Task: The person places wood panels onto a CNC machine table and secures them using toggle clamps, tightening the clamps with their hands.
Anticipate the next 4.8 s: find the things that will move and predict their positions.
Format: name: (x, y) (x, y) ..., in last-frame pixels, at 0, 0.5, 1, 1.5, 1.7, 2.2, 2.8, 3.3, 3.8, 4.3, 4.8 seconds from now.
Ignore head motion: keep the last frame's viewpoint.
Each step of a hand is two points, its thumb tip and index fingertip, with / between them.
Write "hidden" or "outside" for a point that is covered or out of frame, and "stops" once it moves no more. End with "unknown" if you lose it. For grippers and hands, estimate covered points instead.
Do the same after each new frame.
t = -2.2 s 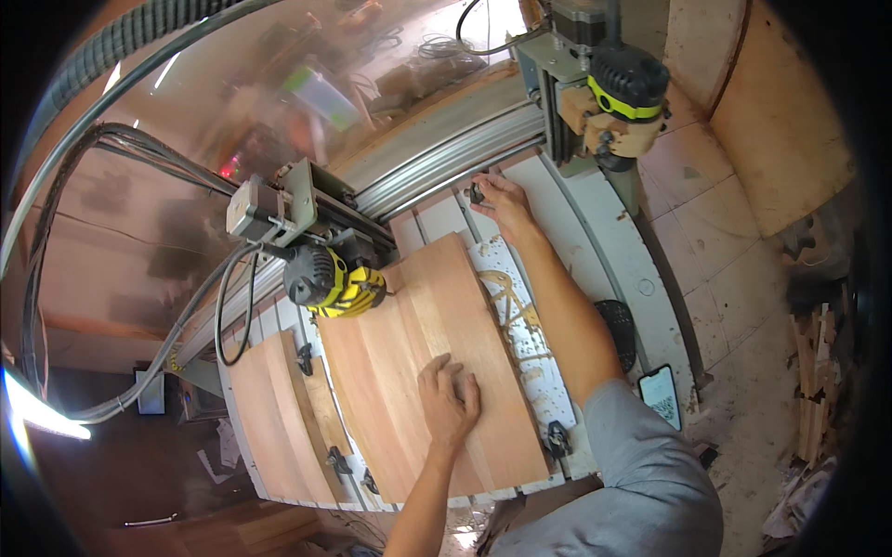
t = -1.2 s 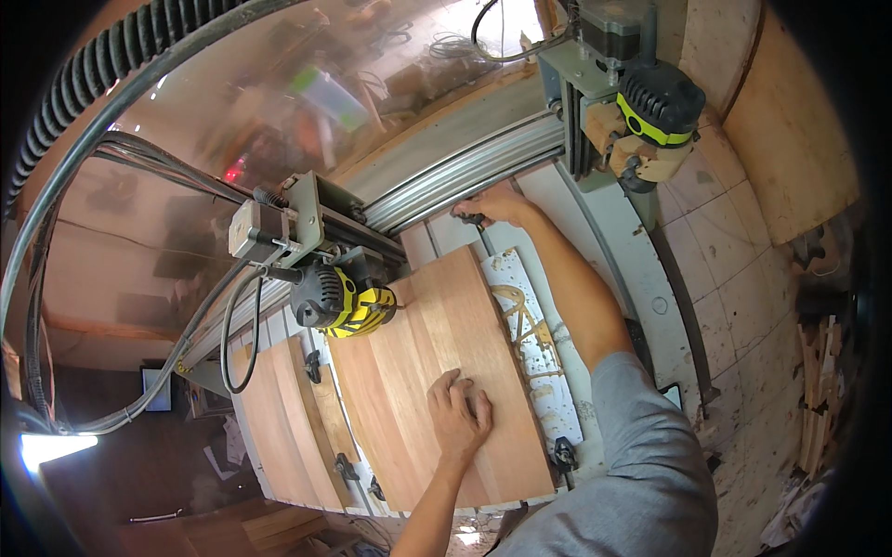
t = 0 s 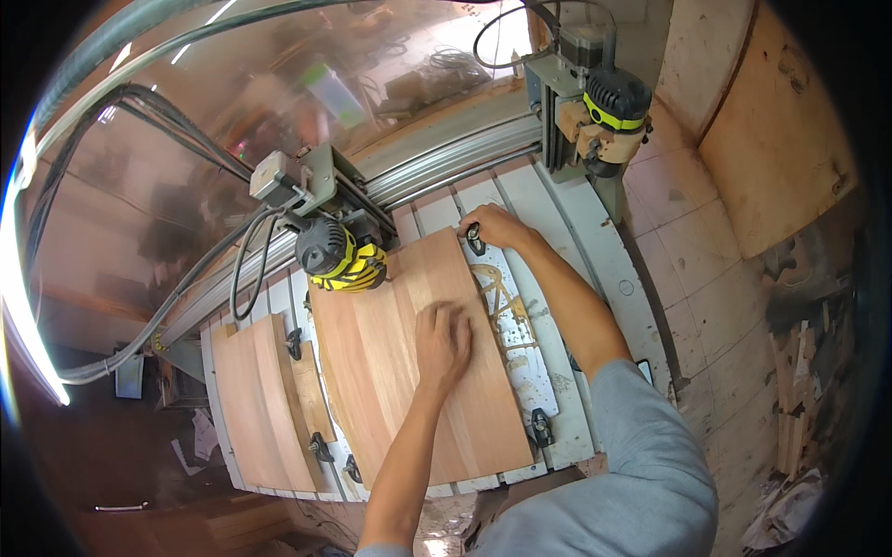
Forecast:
left hand: (463, 321)/(458, 309) (468, 258)/(465, 222) (474, 255)/(465, 230) (472, 254)/(469, 230) (473, 253)/(467, 230) (473, 255)/(465, 234) (473, 256)/(467, 234) (474, 256)/(467, 232) (472, 257)/(467, 234) (473, 255)/(464, 227) (477, 254)/(465, 220)
right hand: (483, 227)/(462, 224) (487, 233)/(472, 222) (480, 230)/(475, 227) (479, 236)/(484, 232) (478, 235)/(484, 230) (493, 259)/(487, 254) (502, 254)/(491, 227) (490, 264)/(475, 243) (499, 240)/(487, 222) (485, 243)/(475, 237) (479, 216)/(487, 216)

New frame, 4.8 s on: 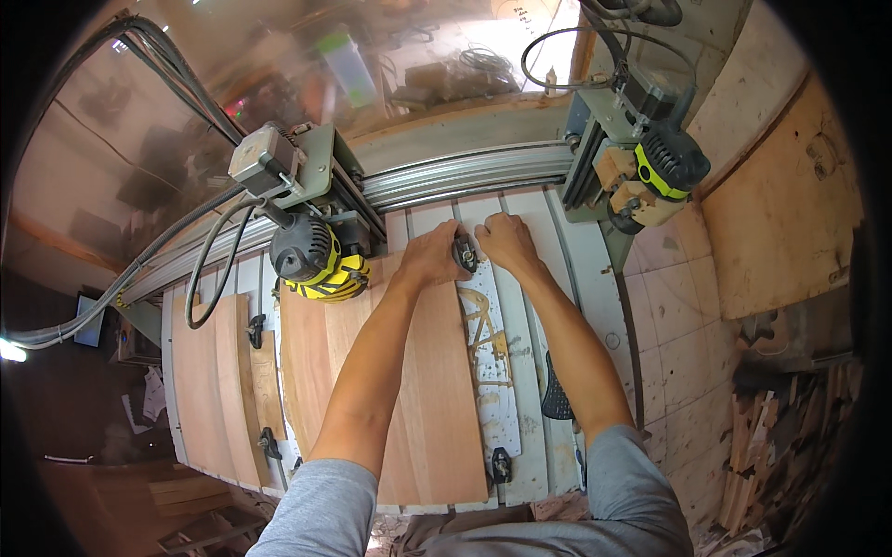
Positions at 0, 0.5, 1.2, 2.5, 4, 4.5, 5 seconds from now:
left hand: (467, 275)/(461, 236) (468, 275)/(462, 238) (460, 254)/(463, 239) (453, 239)/(456, 233) stops
right hand: (477, 235)/(485, 236) (470, 240)/(475, 241) (473, 252)/(471, 248) (465, 250)/(471, 248) (461, 247)/(471, 259) (474, 262)/(472, 247) (474, 257)/(470, 251)

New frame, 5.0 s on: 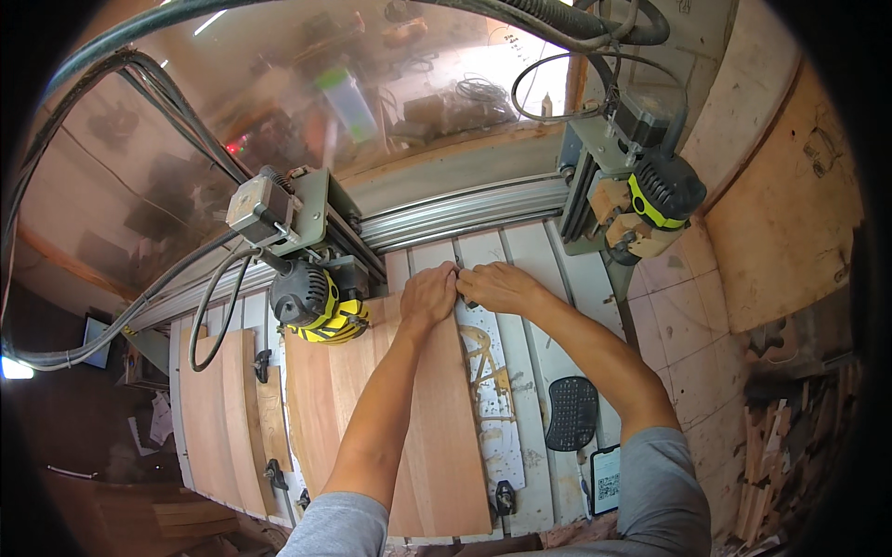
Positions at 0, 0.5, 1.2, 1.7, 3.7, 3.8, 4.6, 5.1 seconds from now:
black mini wireless keyboard: (570, 414) (570, 414) (570, 414) (570, 414) (570, 414) (570, 414) (566, 380) outside
left hand: (451, 274)/(453, 273) (449, 273)/(449, 271) (454, 293)/(452, 272) (453, 439)/(449, 417) outside/(332, 546) outside outside outside
right hand: (475, 294)/(471, 288) (470, 291)/(472, 287) (461, 282)/(476, 279) (478, 293)/(479, 281) (562, 534)/(564, 536) (572, 531)/(574, 532) (544, 403)/(585, 360) outside/(436, 545)

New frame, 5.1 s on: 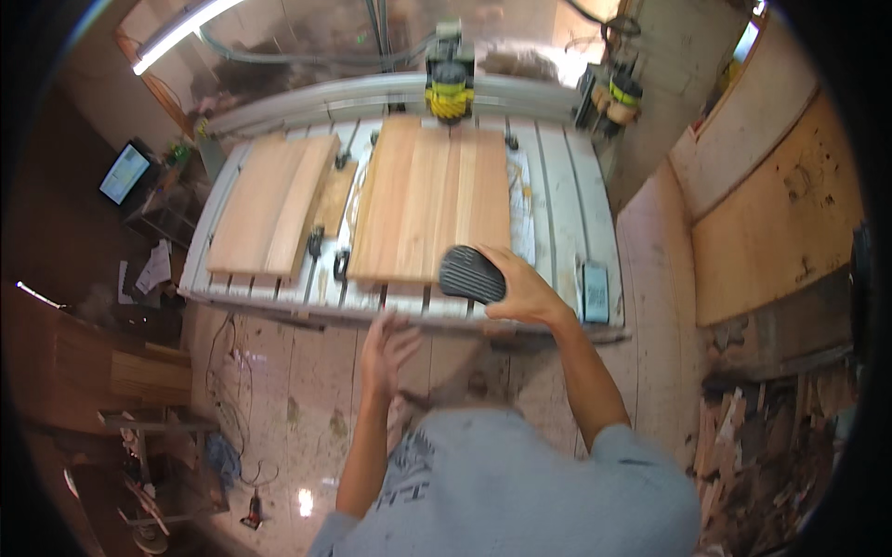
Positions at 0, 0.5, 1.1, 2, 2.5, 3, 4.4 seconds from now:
black mini wireless keyboard: (472, 274) (373, 338) (350, 347) (366, 351) (389, 375) (427, 387) (491, 391)
left hand: (372, 325)/(393, 313) (327, 315)/(352, 304) (311, 330)/(336, 318) (326, 334)/(347, 322) (346, 361)/(372, 359) (326, 438)/(330, 451) (412, 433)/(410, 436)
right hand: (494, 306)/(485, 244) (423, 334)/(412, 306) (390, 349)/(379, 321) (402, 338)/(394, 324) (420, 361)/(410, 355) (449, 374)/(444, 377) (501, 369)/(501, 377)

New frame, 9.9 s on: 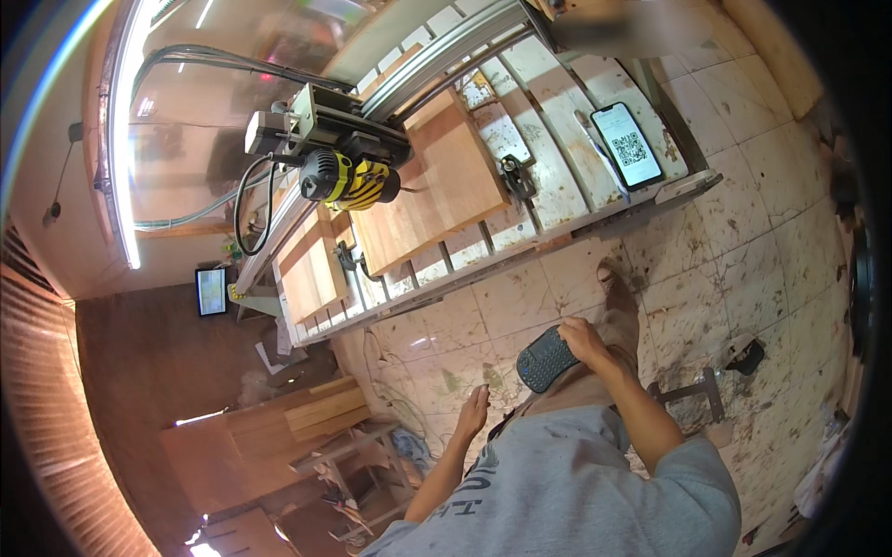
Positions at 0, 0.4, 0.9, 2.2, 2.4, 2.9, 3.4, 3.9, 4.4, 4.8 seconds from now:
black mini wireless keyboard: (546, 359) (551, 356) (548, 358) (552, 365) (552, 366) (575, 350) (569, 335) (564, 350) (566, 346) (560, 338)
left hand: (483, 390)/(486, 389) (489, 389)/(490, 386) (487, 393)/(487, 391) (488, 392)/(488, 390) (490, 391)/(490, 389) (500, 379)/(504, 378) (522, 391)/(527, 390) (531, 395)/(539, 395) (516, 390)/(524, 388) (524, 392)/(531, 389)
right hand: (562, 329)/(568, 337) (565, 325)/(572, 333) (562, 327)/(568, 335) (559, 333)/(563, 338) (559, 333)/(563, 338) (576, 316)/(582, 320) (564, 303)/(569, 304) (558, 318)/(565, 322) (562, 313)/(569, 321) (552, 306)/(562, 312)

